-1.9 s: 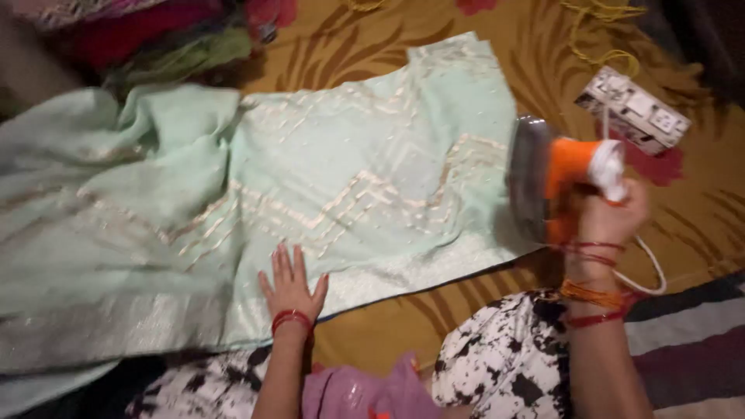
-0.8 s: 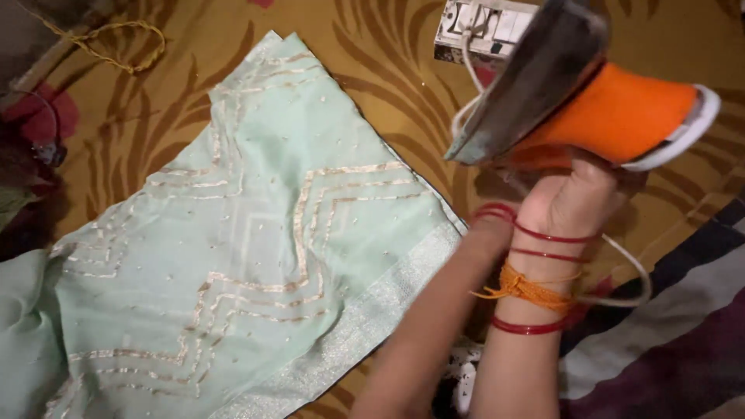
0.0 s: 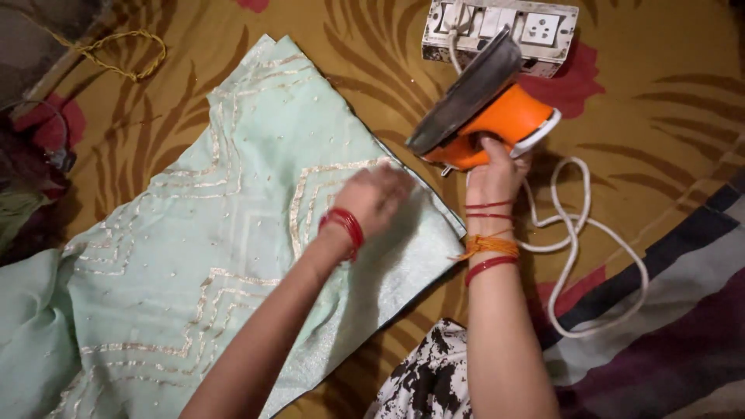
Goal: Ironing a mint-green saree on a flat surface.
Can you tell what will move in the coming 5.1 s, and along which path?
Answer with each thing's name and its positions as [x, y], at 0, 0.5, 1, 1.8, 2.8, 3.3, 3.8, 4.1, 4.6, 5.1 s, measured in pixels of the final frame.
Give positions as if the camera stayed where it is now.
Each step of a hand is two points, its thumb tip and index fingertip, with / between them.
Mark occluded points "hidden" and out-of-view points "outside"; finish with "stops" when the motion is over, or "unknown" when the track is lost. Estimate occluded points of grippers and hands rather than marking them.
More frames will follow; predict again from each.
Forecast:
orange and white electric iron: [487, 114] [471, 122] [504, 127] stops
mint-green saree with silver border: [244, 239] [244, 239] [238, 226] [249, 252] [258, 278] [264, 256] [307, 233] [249, 273] [180, 346] [140, 397]
left hand: [399, 198]/[405, 180] [348, 160]/[371, 127] [326, 126]/[336, 104] [219, 213]/[192, 196] [181, 167]/[166, 164] unknown
right hand: [486, 138]/[510, 116] [468, 150]/[490, 125] [431, 203]/[433, 185] [353, 250]/[352, 252] [298, 377]/[293, 369] [368, 300]/[362, 288] [413, 235]/[396, 222] [346, 313]/[336, 314] [337, 323]/[331, 317] [350, 320]/[338, 312]

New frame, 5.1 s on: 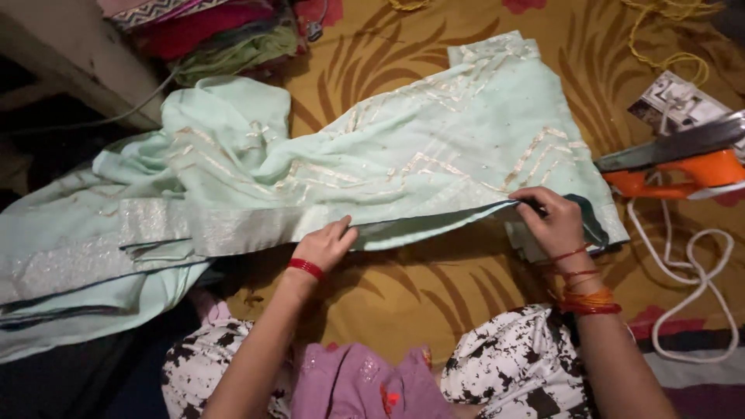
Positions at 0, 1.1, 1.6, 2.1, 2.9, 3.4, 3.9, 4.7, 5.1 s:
mint-green saree with silver border: [314, 180] [291, 192] [289, 178] [306, 105] [323, 165] [351, 158] [360, 168] [342, 163] [345, 168]
left hand: [342, 243]/[355, 231] [322, 279]/[334, 273] [284, 231]/[283, 228] [147, 111]/[203, 109] [350, 250]/[354, 245] [510, 184]/[516, 163] [520, 233]/[532, 202] [310, 253]/[326, 234] [343, 268]/[339, 253]
right hand: [520, 206]/[515, 197] [565, 173]/[557, 164] [540, 150]/[540, 142] [563, 145]/[565, 127] [545, 210]/[546, 195] [548, 201]/[553, 174] [613, 216]/[619, 195] [526, 215]/[545, 189] [533, 203]/[550, 182]

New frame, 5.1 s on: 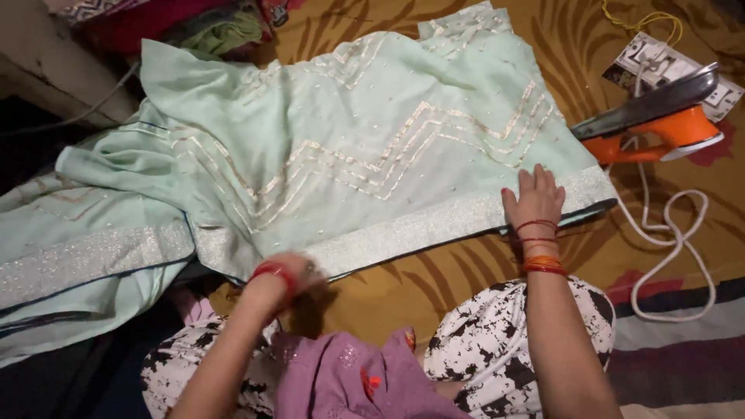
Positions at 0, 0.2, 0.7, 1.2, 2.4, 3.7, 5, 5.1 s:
mint-green saree with silver border: [320, 169] [326, 167] [326, 167] [317, 173] [320, 176] [347, 163] stops
left hand: [322, 272]/[318, 256] [374, 190]/[367, 172] [381, 160]/[362, 136] [382, 160]/[361, 136] [379, 157]/[357, 133] [379, 162]/[355, 139] [336, 87]/[324, 64] [317, 85]/[302, 65]
right hand: [505, 194]/[521, 172] [502, 191]/[516, 177] [486, 60]/[486, 54] [498, 10]/[512, 1] [424, 50]/[433, 35] [369, 79]/[381, 58] [391, 76]/[399, 49] [408, 70]/[422, 46]

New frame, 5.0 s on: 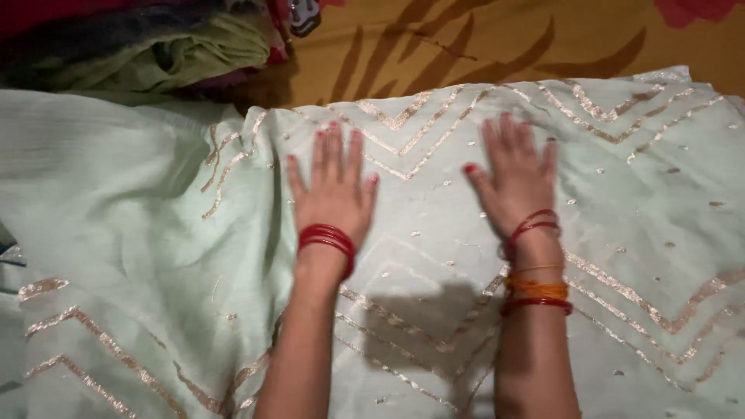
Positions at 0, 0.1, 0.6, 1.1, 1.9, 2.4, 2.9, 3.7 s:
left hand: [371, 176]/[354, 128] [336, 167]/[313, 122] [404, 187]/[386, 136] [399, 188]/[380, 138] [394, 188]/[375, 139] [368, 173]/[340, 128] [374, 208]/[341, 161] [367, 418]/[342, 371]
right hand: [469, 167]/[491, 120] [499, 161]/[529, 120] [445, 174]/[463, 123] [416, 186]/[417, 135] [422, 188]/[437, 132] [498, 163]/[526, 121] [468, 209]/[490, 162] outside/[593, 376]

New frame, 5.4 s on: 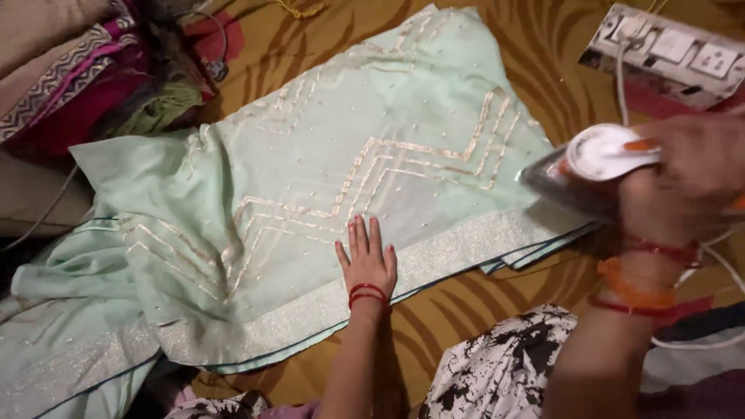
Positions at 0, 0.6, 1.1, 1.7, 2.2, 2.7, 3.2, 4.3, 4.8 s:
orange and white electric iron: hidden [383, 272] [335, 252] [325, 292] [318, 280] [314, 306] [307, 333] [394, 273] [399, 215]
left hand: [389, 248]/[370, 218] [320, 275]/[294, 250] [309, 280]/[282, 255] [303, 285]/[274, 262] [303, 289]/[277, 264] [301, 294]/[276, 269] [302, 296]/[275, 272] [300, 299]/[275, 274] [309, 263]/[286, 239]

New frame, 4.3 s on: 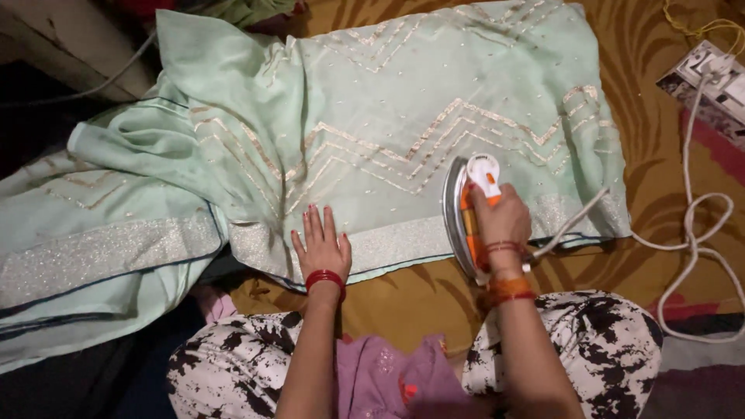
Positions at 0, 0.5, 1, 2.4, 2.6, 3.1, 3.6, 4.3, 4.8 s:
orange and white electric iron: [480, 215] [481, 171] [454, 118] [424, 69] [418, 104] [399, 78] [386, 108] [375, 76] [421, 104]
left hand: [342, 237]/[324, 207] [361, 204]/[344, 176] [399, 174]/[383, 146] [395, 175]/[379, 147] [396, 176]/[380, 149] [393, 177]/[375, 150] [396, 176]/[379, 149] stops
right hand: [470, 189]/[493, 196] [475, 154]/[495, 149] [448, 103]/[467, 101] [417, 46]/[432, 41] [413, 88]/[425, 83] [389, 60]/[402, 51] [378, 93]/[391, 83] [363, 63]/[380, 52] [414, 85]/[438, 81]

